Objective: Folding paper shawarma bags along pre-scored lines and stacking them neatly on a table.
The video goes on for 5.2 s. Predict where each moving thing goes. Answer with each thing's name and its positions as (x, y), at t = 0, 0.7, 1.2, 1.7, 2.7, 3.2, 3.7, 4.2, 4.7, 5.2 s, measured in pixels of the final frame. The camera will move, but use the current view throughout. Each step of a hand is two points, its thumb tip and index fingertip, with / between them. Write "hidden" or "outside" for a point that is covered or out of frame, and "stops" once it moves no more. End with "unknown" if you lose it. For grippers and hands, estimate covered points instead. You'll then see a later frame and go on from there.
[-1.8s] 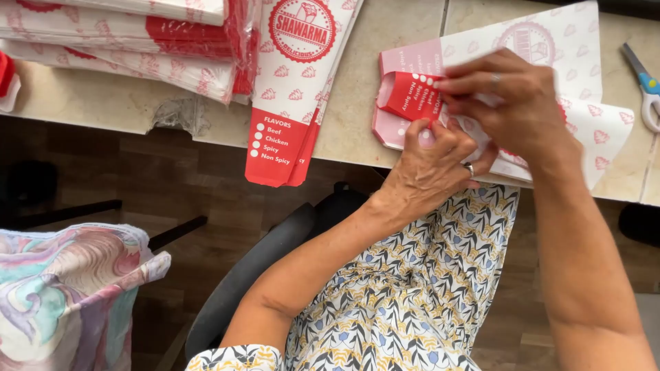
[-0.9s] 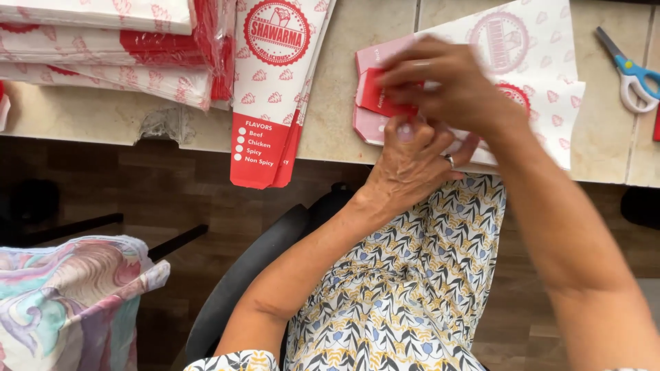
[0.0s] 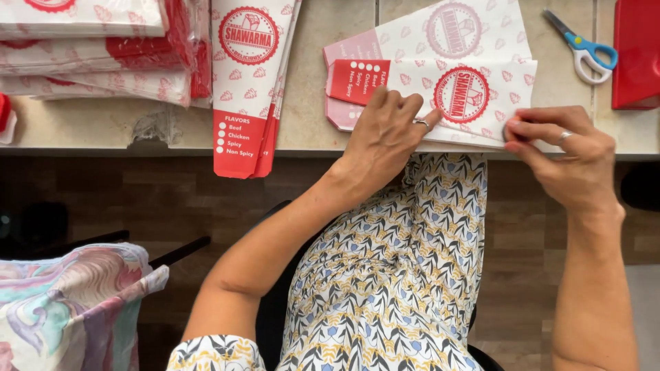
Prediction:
red and white shawarma paper bag: (438, 95) (339, 56) (253, 88) (244, 86) stops
red and white shawarma paper bag: (441, 54) (441, 54) (441, 54) (441, 54) (439, 77) stops
small orange tape roll: (515, 131) (564, 116) stops
left hand: (397, 126)/(432, 110) (288, 89)/(293, 79) (274, 128)/(224, 100) (302, 113)/(227, 92) (388, 135)/(380, 124) (391, 139)/(381, 124) (390, 133)/(383, 123) stops
right hand: (505, 139)/(513, 124) (546, 110)/(575, 99) (547, 108)/(579, 97) (506, 126)/(520, 116) (448, 134)/(454, 131) stops

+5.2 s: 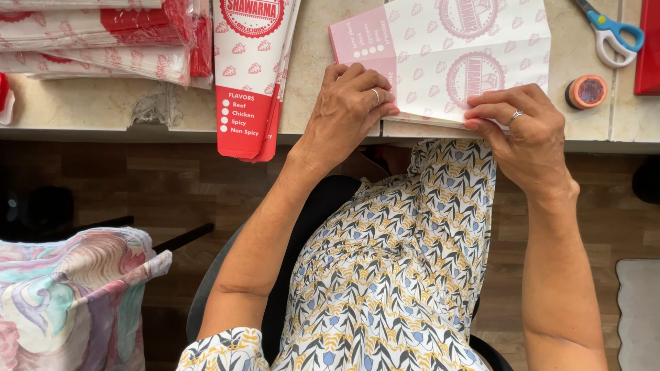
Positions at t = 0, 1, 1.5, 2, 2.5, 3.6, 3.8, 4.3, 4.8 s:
left hand: (399, 109)/(390, 103) (396, 115)/(391, 104) (396, 108)/(384, 103) (399, 97)/(382, 99) (390, 108)/(381, 106) (360, 98)/(353, 98) (360, 111)/(349, 103) (352, 94)/(345, 102) (352, 90)/(344, 98)
right hand: (466, 112)/(468, 112) (465, 113)/(471, 112) (463, 109)/(472, 110) (453, 111)/(465, 106) (405, 105)/(410, 109) (402, 105)/(407, 111) (403, 104)/(408, 109) (404, 103)/(413, 102) (406, 108)/(419, 101)

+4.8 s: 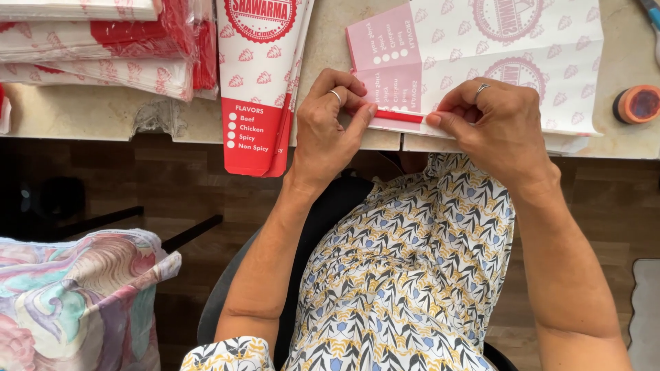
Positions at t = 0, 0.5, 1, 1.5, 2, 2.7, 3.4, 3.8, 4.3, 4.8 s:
small orange tape roll: (637, 105) (637, 105) (637, 105) (637, 105) (637, 105) (637, 105) (637, 105) (639, 103) (484, 131) (483, 129)
left hand: (370, 101)/(360, 111) (366, 101)/(343, 92) (387, 136)/(403, 113) (432, 173)/(433, 120) (412, 188)/(452, 119) (410, 179)/(461, 119) (408, 171)/(458, 119) (410, 175)/(460, 120) (415, 165)/(463, 116) (415, 159)/(464, 114)
right hand: (428, 119)/(443, 112) (431, 116)/(442, 112) (443, 119)/(464, 114) (454, 119)/(471, 115) (497, 123)/(509, 121) (511, 126)/(533, 121) (536, 125)/(569, 121) (625, 119)/(645, 102) (465, 140)/(477, 121) (459, 139)/(478, 117)

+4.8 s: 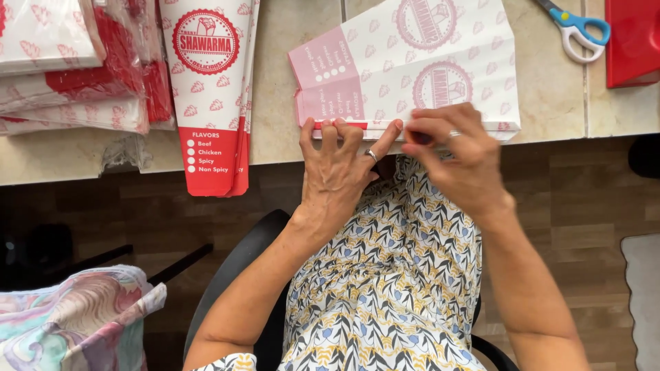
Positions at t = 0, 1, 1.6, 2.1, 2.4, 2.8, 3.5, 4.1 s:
red and white shawarma paper bag: (418, 65) (409, 64) (406, 71) (406, 77) (406, 76) (408, 73) (406, 75) (411, 71)
small orange tape roll: (419, 134) (388, 128) (351, 127) (305, 125) (360, 126) (272, 113) stops
left hand: (372, 168)/(400, 123) (374, 157)/(350, 109) (376, 157)/(360, 127) (322, 135)/(309, 123) (372, 138)/(371, 126) (277, 117)/(267, 98) (381, 159)/(378, 148) (400, 160)/(384, 127)
right hand: (401, 146)/(412, 124) (377, 143)/(380, 116) (397, 136)/(400, 134) (398, 136)/(402, 138) (398, 133)/(400, 137) (394, 135)/(400, 136) (396, 124)/(407, 132) (403, 5)/(407, 2)

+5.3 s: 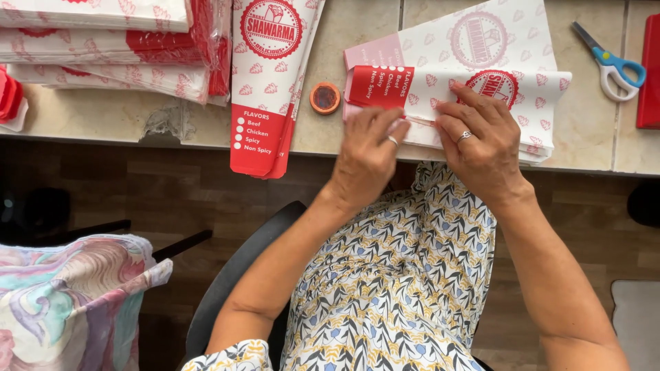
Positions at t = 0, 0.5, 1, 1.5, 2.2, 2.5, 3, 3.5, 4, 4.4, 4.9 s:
small orange tape roll: (325, 98) (325, 98) (325, 98) (325, 98) (325, 98) (325, 98) (325, 98) (322, 89) (337, 87) (349, 85) (364, 83)
left hand: (401, 131)/(407, 125) (372, 100)/(373, 120) (380, 100)/(380, 108) (385, 101)/(388, 105) (388, 105)/(390, 117) (390, 120)/(424, 115) (430, 166)/(452, 119) (420, 141)/(428, 107) (433, 165)/(450, 123) (430, 169)/(451, 123) (429, 165)/(454, 126)
right hand: (434, 117)/(437, 123) (457, 127)/(462, 127) (518, 140)/(515, 146) (516, 140)/(520, 145) (533, 140)/(496, 141) (498, 146)/(500, 141) (489, 158)/(494, 134) (320, 98)/(321, 98) (398, 84)/(382, 67) (481, 87)/(472, 72) (361, 87)/(352, 78)

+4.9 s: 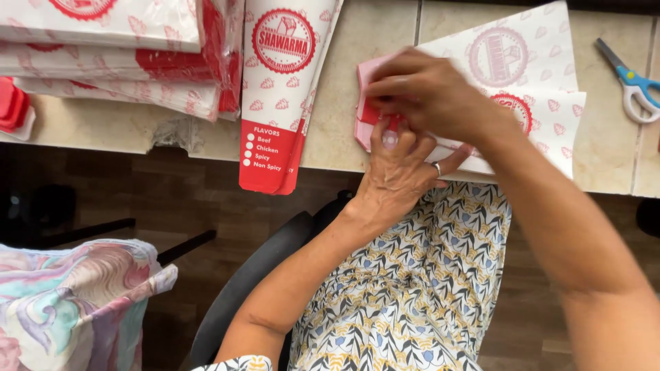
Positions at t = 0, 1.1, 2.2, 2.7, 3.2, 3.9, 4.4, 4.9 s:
red and white shawarma paper bag: (480, 118) (473, 116) (471, 109) (284, 86) (282, 82) (281, 95) stops
red and white shawarma paper bag: (482, 77) (482, 77) (482, 77) (482, 77) (482, 77) (482, 100) stops
small orange tape roll: (379, 101) (590, 90) (605, 107) (609, 124) (610, 131) stops
left hand: (442, 181)/(471, 147) (439, 183)/(466, 138) (429, 126)/(474, 118) (296, 125)/(251, 111) (315, 129)/(257, 111) (419, 151)/(415, 153) (420, 157)/(416, 151) (423, 157)/(418, 150)
right hand: (376, 104)/(367, 95) (569, 92)/(583, 68) (589, 98)/(599, 94) (587, 119)/(612, 97) (610, 110)/(632, 106) (494, 168)/(503, 165) (498, 167)/(503, 167) (505, 160)/(507, 163)

